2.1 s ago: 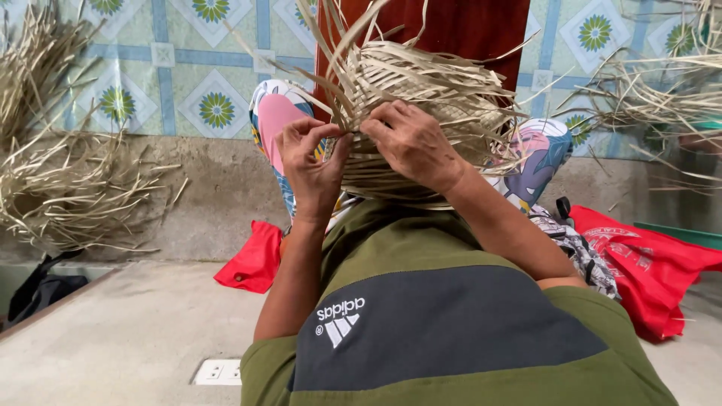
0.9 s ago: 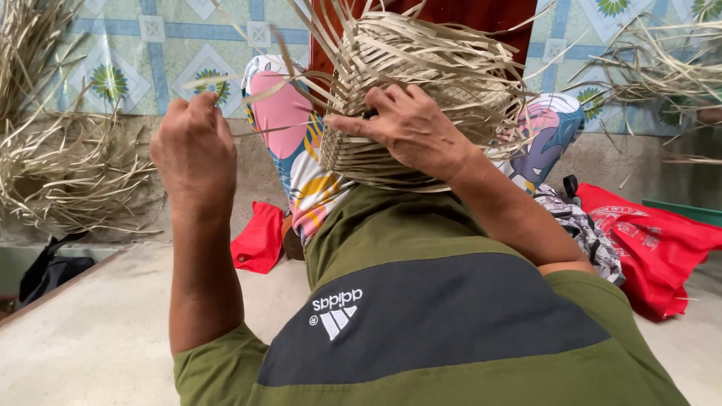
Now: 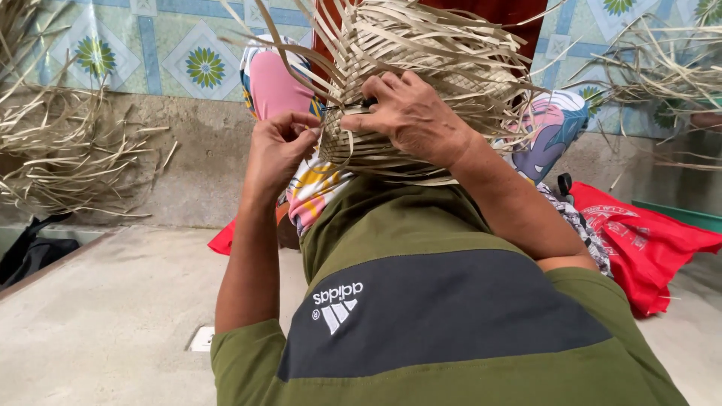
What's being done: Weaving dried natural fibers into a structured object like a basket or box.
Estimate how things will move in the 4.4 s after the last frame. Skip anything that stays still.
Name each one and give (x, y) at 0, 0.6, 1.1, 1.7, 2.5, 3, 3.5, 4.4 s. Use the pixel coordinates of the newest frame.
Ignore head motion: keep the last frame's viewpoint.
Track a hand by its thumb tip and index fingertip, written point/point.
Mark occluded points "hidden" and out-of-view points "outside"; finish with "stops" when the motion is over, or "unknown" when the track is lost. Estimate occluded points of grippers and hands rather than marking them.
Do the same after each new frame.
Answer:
woven dried-fiber basket: (426, 88) (430, 89) (429, 90) (431, 88) (439, 88) (446, 88) (435, 91) (441, 89)
black-handled metal weaving tool: (365, 103) (367, 103) (366, 104) (368, 102) (387, 93) (389, 99) (459, 87) (588, 64)
left hand: (314, 133)/(320, 127) (313, 127)/(320, 114) (319, 121)/(319, 114) (325, 117)/(324, 110) (331, 107)/(349, 104) (362, 118)/(368, 111) (351, 125)/(355, 111) (362, 111)/(362, 106)
right hand: (368, 112)/(344, 123) (373, 111)/(348, 122) (372, 111)/(346, 123) (376, 111)/(348, 121) (413, 94)/(396, 89) (420, 107)/(398, 96) (481, 87)/(466, 78) (611, 72)/(602, 51)

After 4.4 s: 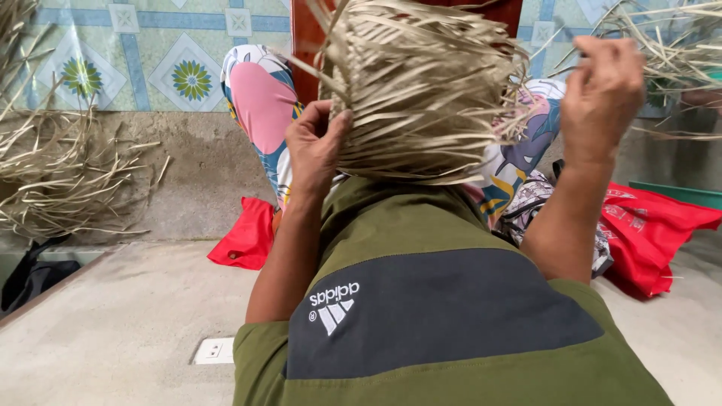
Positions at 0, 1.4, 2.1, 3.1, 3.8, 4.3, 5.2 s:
black-handled metal weaving tool: (567, 56) (391, 95) (407, 91) hidden hidden hidden hidden
left hand: (346, 117)/(346, 113) (368, 132)/(365, 121) (365, 122)/(353, 105) (356, 114)/(365, 107) (353, 117)/(363, 112) (347, 120)/(345, 100) (248, 107)/(239, 94)
right hand: (591, 63)/(580, 42) (394, 104)/(393, 96) (401, 96)/(409, 98) (410, 83)/(419, 79) (401, 92)/(411, 94) (390, 99)/(386, 92) (385, 101)/(384, 100)

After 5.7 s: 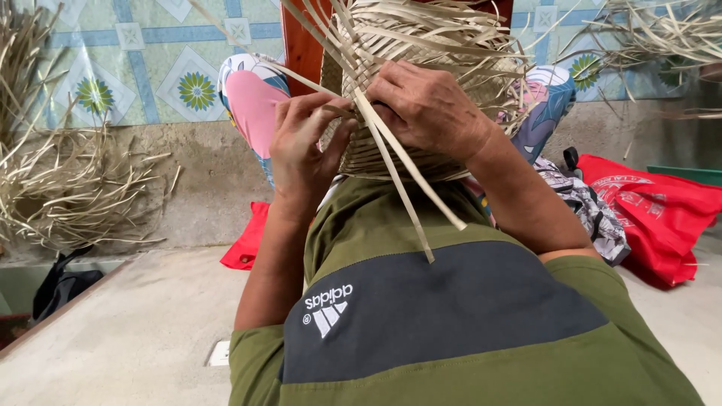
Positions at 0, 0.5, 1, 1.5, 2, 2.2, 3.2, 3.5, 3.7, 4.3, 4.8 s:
black-handled metal weaving tool: hidden hidden hidden (345, 112) (352, 112) (351, 111) (352, 113) (391, 99) (416, 90) (483, 67) (647, 41)
left hand: (355, 123)/(347, 105) (317, 129)/(308, 121) (234, 94)/(227, 85) (318, 140)/(319, 137) (328, 132)/(330, 123) (328, 131)/(328, 117) (339, 125)/(335, 124) (337, 111)/(342, 119) (341, 114)/(347, 113) (336, 111)/(343, 110) (339, 104)/(343, 107)
right hand: (374, 101)/(373, 98) (371, 105)/(372, 100) (376, 102)/(375, 99) (374, 101)/(373, 98) (379, 103)/(375, 99) (379, 103)/(375, 99) (380, 103)/(372, 96) (384, 103)/(369, 98) (401, 98)/(398, 100) (490, 63)/(485, 64) (665, 45)/(616, 51)

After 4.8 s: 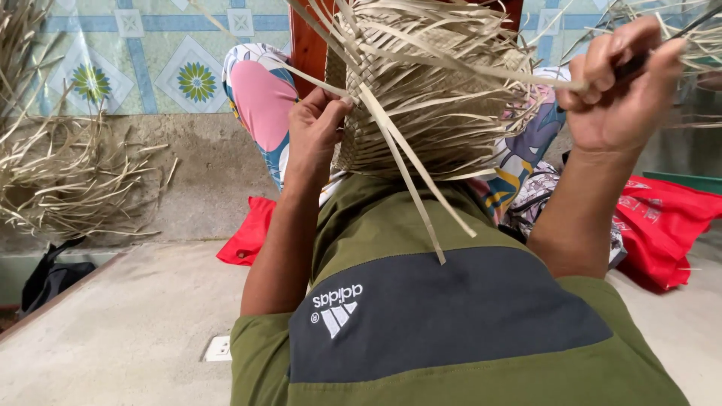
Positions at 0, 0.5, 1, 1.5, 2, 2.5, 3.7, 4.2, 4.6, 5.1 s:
woven dried-fiber basket: (426, 88) (422, 83) (424, 86) (425, 84) (430, 94) (378, 137) (409, 65) (409, 59) (403, 52) (386, 51)
black-handled metal weaving tool: (660, 47) (417, 68) (415, 58) (427, 60) (440, 74) (450, 84) (515, 71) (507, 73) (519, 68) (523, 82)
left hand: (346, 101)/(349, 104) (357, 114)/(361, 95) (362, 111)/(362, 106) (357, 94)/(363, 106) (360, 109)/(341, 77) (316, 121)/(313, 134) (328, 18)/outside outside outside (287, 32)/(290, 43)
right hand: (679, 52)/(628, 56) (413, 68)/(417, 65) (412, 63)/(413, 60) (426, 64)/(429, 62) (542, 27)/(537, 31) (433, 87)/(435, 85) (496, 63)/(498, 56) (489, 70)/(503, 58) (501, 61)/(503, 64) (504, 82)/(500, 83)

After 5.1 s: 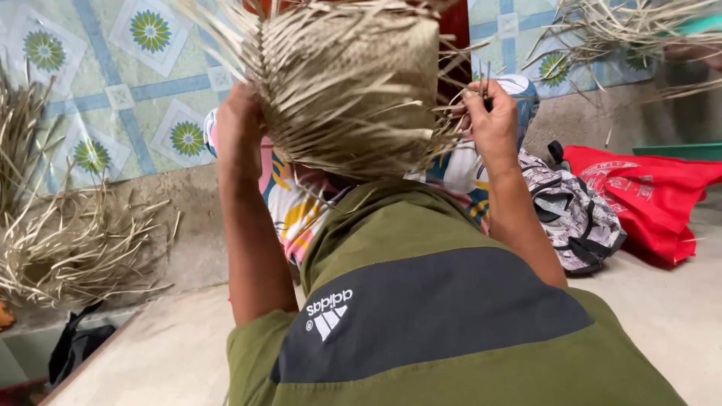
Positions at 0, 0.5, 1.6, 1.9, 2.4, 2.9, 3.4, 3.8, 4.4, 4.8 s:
woven dried-fiber basket: (352, 86) (367, 117) (381, 119) (381, 120) (383, 120) (385, 119) (385, 119) (383, 125) (380, 124) (377, 124)
black-handled metal weaving tool: (485, 92) hidden hidden (375, 105) (355, 114) (337, 123) (329, 133) (326, 143) (325, 141) (335, 125)
left hand: (258, 85)/(265, 93) (283, 144)/(294, 144) (308, 140)/(319, 130) (307, 141)/(312, 127) (309, 141)/(316, 131) (313, 140)/(322, 135) (319, 145)/(307, 136) (231, 132)/(243, 129) (204, 147)/(204, 149) (221, 147)/(219, 166)
right hand: (467, 95)/(464, 97) (580, 32)/(559, 36) (364, 111)/(362, 109) (360, 107)/(363, 109) (362, 110)/(363, 112) (347, 115)/(345, 117) (339, 126)/(339, 126) (338, 132)/(342, 132) (338, 133)/(340, 133) (346, 130)/(302, 138)

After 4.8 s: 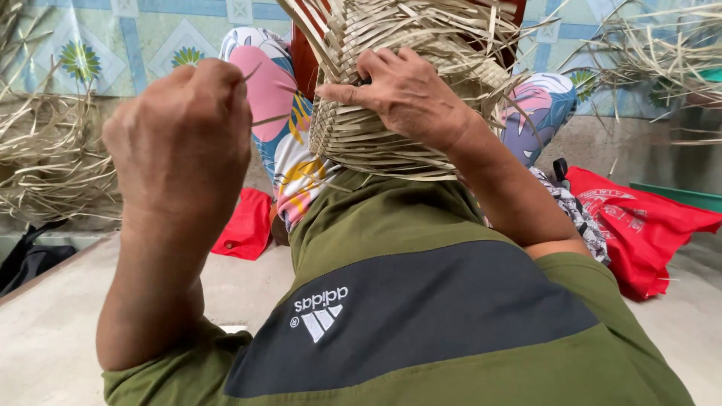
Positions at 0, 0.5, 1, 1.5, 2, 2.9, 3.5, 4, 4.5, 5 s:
woven dried-fiber basket: (408, 88) (409, 81) (415, 76) (416, 74) (419, 73) (424, 77) stops
black-handled metal weaving tool: (359, 81) (356, 81) (364, 85) (332, 94) (333, 93) (378, 92) (504, 75) (449, 102) (386, 73) (408, 65)
left hand: (232, 75)/(225, 97) (306, 114)/(308, 111) (313, 106)/(312, 105) (317, 107)/(316, 101) (318, 105)/(317, 100) (335, 94)/(333, 93) (334, 90)/(331, 89) (313, 85)/(342, 81) (353, 113)/(355, 92) (356, 109)/(356, 92)
right hand: (369, 89)/(320, 88) (359, 88)/(333, 96) (363, 95)/(334, 97) (368, 93)/(340, 81) (368, 91)/(342, 80) (400, 92)/(389, 88) (499, 79)/(484, 66) (431, 83)/(422, 85) (389, 76)/(391, 71) (417, 69)/(415, 61)

